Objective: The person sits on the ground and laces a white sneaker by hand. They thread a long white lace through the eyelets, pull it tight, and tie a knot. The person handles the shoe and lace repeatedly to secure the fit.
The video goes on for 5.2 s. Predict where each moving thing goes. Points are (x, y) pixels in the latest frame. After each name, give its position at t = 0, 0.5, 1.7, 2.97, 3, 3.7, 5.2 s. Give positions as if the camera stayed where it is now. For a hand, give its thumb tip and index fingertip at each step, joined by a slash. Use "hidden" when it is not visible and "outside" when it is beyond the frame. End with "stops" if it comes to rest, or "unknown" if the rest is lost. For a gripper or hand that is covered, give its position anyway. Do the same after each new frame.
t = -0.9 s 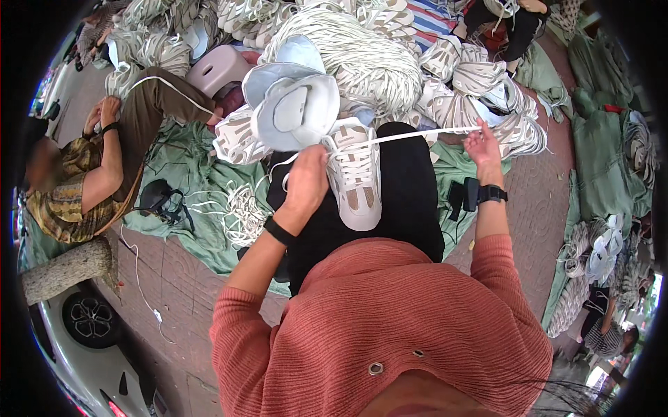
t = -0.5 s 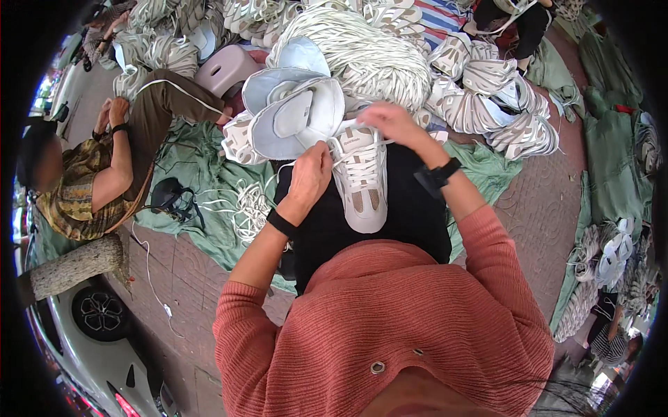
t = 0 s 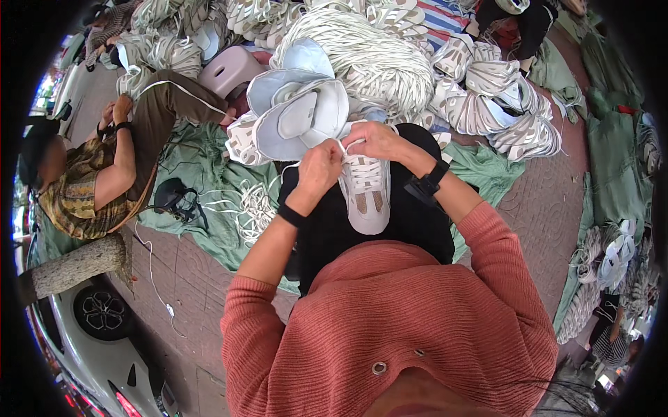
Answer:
white and beige sneaker upper: (366, 182) (365, 180) (365, 184) (366, 180) (366, 179) (364, 179) (362, 169)
long white shoelace: (353, 145) (379, 109) (384, 156) (367, 141) (367, 141) (350, 136) hidden
left hand: (335, 153)/(334, 154) (338, 183)/(333, 171) (364, 149)/(370, 140) (341, 163)/(347, 148) (342, 158)/(347, 144) (334, 136)/(332, 131) (344, 194)/(336, 181)
right hand: (351, 153)/(346, 147) (412, 88)/(405, 89) (388, 148)/(385, 156) (388, 144)/(381, 132) (387, 144)/(381, 132) (378, 151)/(377, 144) (394, 188)/(384, 138)

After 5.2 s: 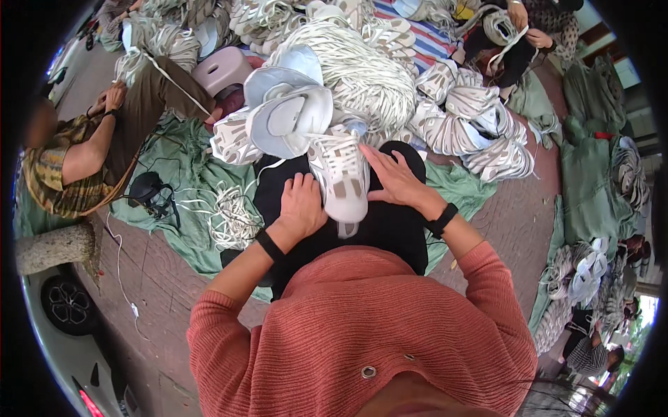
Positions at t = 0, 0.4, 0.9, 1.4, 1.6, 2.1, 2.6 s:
white and beige sneaker upper: (341, 175) (327, 140) (356, 158) (441, 151) (409, 103) (427, 94) (403, 69)
bundle of white sneaker uppers with pale blue lining: (282, 113) (258, 107) (236, 112) (343, 85) (334, 73) (331, 64) (329, 89)
nested stack of sneaker uppers: (348, 227) (344, 197) (345, 210) (371, 204) (382, 188) (382, 183) (380, 164)
left hand: (322, 199)/(315, 185) (332, 168)/(317, 158) (359, 182)/(325, 157) (400, 206)/(384, 150) (396, 201)/(378, 151) (394, 194)/(373, 146) (398, 156)/(358, 125)
right hand: (371, 196)/(365, 148) (345, 135)/(337, 114) (384, 129)/(380, 108) (487, 130)/(485, 112) (433, 82)/(433, 74) (445, 80)/(441, 80) (390, 82)/(393, 86)

